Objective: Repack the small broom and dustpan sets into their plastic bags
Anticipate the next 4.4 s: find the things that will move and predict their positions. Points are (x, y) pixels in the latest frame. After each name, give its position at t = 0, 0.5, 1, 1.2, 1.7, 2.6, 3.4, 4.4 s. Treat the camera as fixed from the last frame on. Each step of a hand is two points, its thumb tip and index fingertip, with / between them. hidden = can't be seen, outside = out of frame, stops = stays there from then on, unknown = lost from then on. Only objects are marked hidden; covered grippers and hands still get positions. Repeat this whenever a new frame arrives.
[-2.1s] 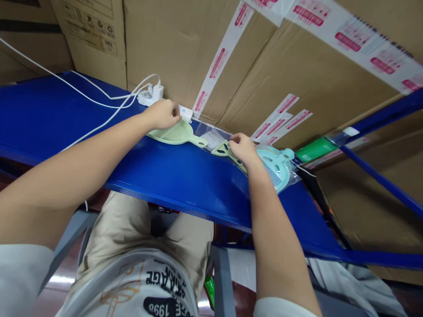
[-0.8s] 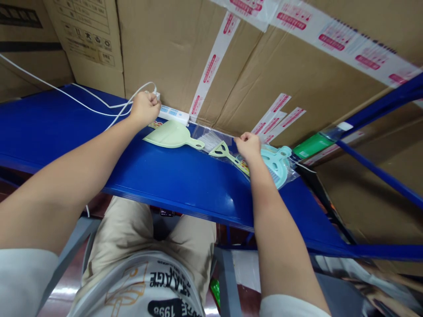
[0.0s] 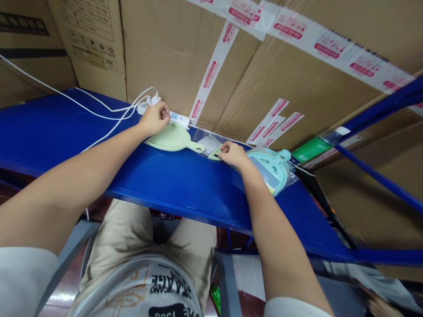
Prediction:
light green dustpan: (172, 138) (172, 138) (178, 147) (178, 149) (172, 145) (177, 149) (184, 147) (180, 121)
small green broom: (215, 151) (228, 138) (222, 133) (221, 133) (187, 134) (183, 148) (192, 142) (183, 121)
left hand: (167, 121)/(166, 117) (166, 121)/(166, 116) (194, 145)/(182, 151) (197, 134)/(189, 144) (160, 82)/(153, 97) (180, 145)/(186, 148) (189, 146)/(193, 146) (176, 116)/(177, 114)
right hand: (219, 157)/(220, 152) (230, 144)/(237, 140) (224, 140)/(230, 139) (224, 140)/(230, 138) (192, 138)/(195, 133) (192, 157)/(196, 153) (196, 148)/(202, 140) (234, 136)/(238, 134)

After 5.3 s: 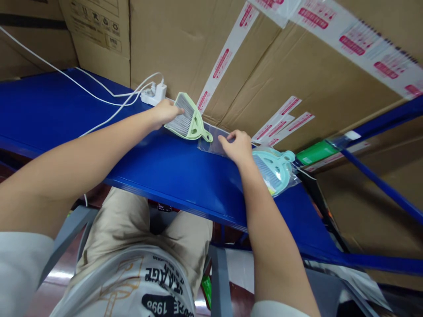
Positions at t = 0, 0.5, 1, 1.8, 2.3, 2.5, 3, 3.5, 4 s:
light green dustpan: (186, 119) (187, 118) (189, 116) (199, 106) (201, 112) (201, 111) (201, 110) (200, 105) (201, 106)
small green broom: (190, 121) (190, 120) (193, 118) (201, 108) (205, 115) (205, 114) (203, 112) stops
clear plastic bag: (215, 141) (222, 138) (227, 136) (226, 116) (218, 116) (221, 118) (223, 118) (222, 121) (223, 123)
left hand: (183, 114)/(185, 113) (184, 113)/(186, 112) (185, 111)/(187, 111) (191, 100)/(194, 101) (198, 108)/(201, 108) (197, 104)/(199, 105) (195, 103)/(197, 103) (193, 100)/(194, 99) (192, 99)/(195, 99)
right hand: (216, 138)/(224, 141) (206, 147)/(209, 141) (212, 142)/(214, 135) (211, 132)/(205, 126) (213, 130)/(211, 121) (211, 131)/(208, 123) (209, 130)/(208, 123) (232, 125)/(234, 129) (236, 120)/(233, 130)

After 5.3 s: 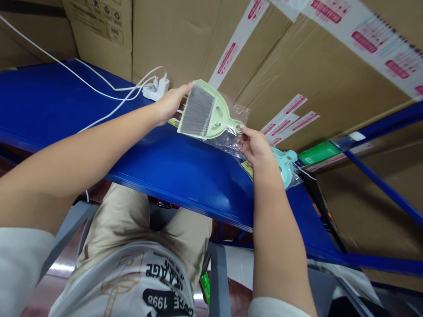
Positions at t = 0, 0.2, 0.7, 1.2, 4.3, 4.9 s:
light green dustpan: (206, 112) (209, 109) (221, 114) (220, 134) (212, 135) (212, 135)
small green broom: (209, 114) (212, 111) (223, 116) (223, 135) (218, 137) (218, 137)
clear plastic bag: (223, 126) (225, 122) (213, 115) (214, 135) (207, 142) (201, 144)
yellow paper label: (174, 122) (174, 122) (174, 122) (183, 127) (167, 124) (173, 123)
left hand: (192, 87)/(201, 100) (198, 89)/(203, 106) (185, 101)/(187, 104) (174, 129)/(180, 123) (174, 132)/(179, 112) (181, 121)/(184, 104)
right hand: (232, 124)/(237, 131) (235, 126)/(239, 130) (248, 130)/(250, 131) (248, 140)/(250, 139) (247, 118)/(257, 140) (195, 147)/(199, 138)

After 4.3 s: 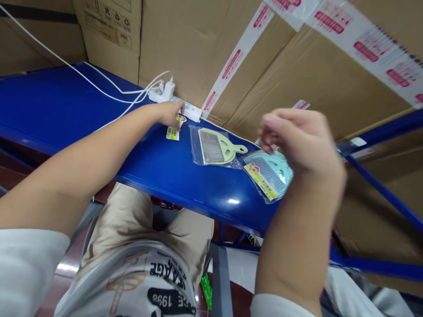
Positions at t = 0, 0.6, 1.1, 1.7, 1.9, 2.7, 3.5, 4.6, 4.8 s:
clear plastic bag: (214, 147) (205, 147) (205, 146) (205, 146) (205, 146) (206, 147) (207, 149) (212, 152) (213, 152)
yellow paper label: (175, 129) (181, 127) (185, 128) (186, 131) (187, 132) (184, 146) stops
left hand: (179, 135)/(184, 115) (186, 124)/(189, 107) (196, 121)/(195, 114) (198, 123)/(198, 118) (198, 126)/(198, 120) (196, 141)/(197, 140) (196, 143)/(196, 140) (204, 148)/(207, 141) (198, 151)/(207, 136)
right hand: (254, 126)/(262, 146) (199, 150)/(203, 141) (203, 151)/(202, 140) (204, 152)/(201, 140) (204, 151)/(204, 141) (204, 151)/(202, 141) (213, 145)/(210, 144) (211, 145)/(211, 147) (211, 146)/(211, 148)

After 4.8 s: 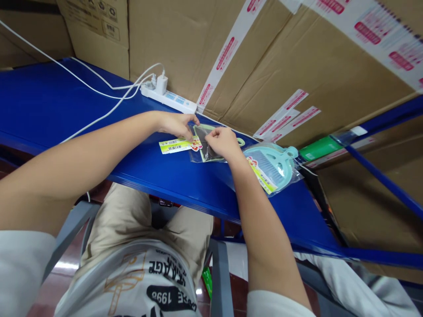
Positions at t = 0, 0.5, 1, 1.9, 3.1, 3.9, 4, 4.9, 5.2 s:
light green dustpan: (211, 145) (211, 145) (211, 145) (211, 145) (211, 145) (211, 145) (216, 145) (216, 132) (215, 132)
small green broom: (211, 150) (211, 150) (211, 150) (211, 150) (211, 150) (211, 150) (220, 145) (221, 132) (220, 133)
clear plastic bag: (209, 147) (208, 148) (209, 149) (210, 149) (210, 148) (211, 146) (213, 146) (210, 133) (210, 133)
yellow paper label: (179, 145) (185, 138) (197, 146) (200, 146) (198, 139) (204, 143) (205, 143) (208, 132) (207, 132)
left hand: (192, 147)/(202, 131) (200, 136)/(202, 130) (201, 142)/(204, 133) (206, 143)/(200, 126) (197, 134)/(197, 121) (203, 146)/(203, 128) (202, 145)/(202, 129) (201, 133)/(206, 111) (200, 132)/(207, 112)
right hand: (207, 140)/(206, 143) (205, 139)/(206, 142) (204, 136)/(207, 141) (204, 137)/(206, 141) (206, 138)/(207, 141) (222, 127)/(220, 134) (236, 130)/(235, 133) (239, 124)/(237, 133) (237, 124)/(235, 133)

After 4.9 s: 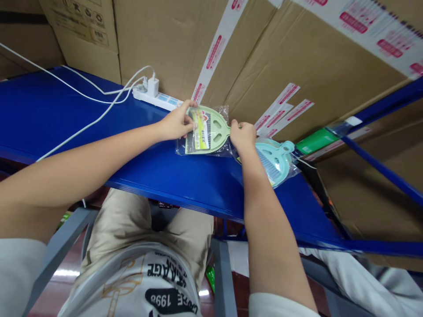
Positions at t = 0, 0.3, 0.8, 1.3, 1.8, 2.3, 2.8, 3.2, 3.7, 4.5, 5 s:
clear plastic bag: (204, 132) (203, 132) (202, 132) (204, 132) (202, 132) (201, 133) (203, 133) (205, 130) (206, 128) (211, 137) (211, 137)
yellow paper label: (202, 131) (201, 131) (200, 131) (200, 135) (200, 132) (201, 132) (203, 131) (207, 128) (210, 128) (213, 136) (211, 137)
left hand: (195, 133)/(198, 111) (194, 132)/(199, 112) (196, 129)/(190, 106) (197, 133)/(197, 115) (195, 127)/(194, 106) (194, 125)/(192, 107) (192, 134)/(201, 106) (192, 122)/(193, 95) (187, 121)/(188, 120) (193, 130)/(194, 126) (194, 133)/(195, 127)
right hand: (232, 122)/(231, 131) (230, 122)/(229, 131) (231, 122)/(230, 131) (232, 122)/(231, 132) (230, 122)/(229, 131) (230, 123)/(228, 132) (225, 129)/(223, 134) (229, 127)/(226, 131) (233, 127)/(231, 130) (239, 129)/(244, 129) (237, 134)/(242, 130)

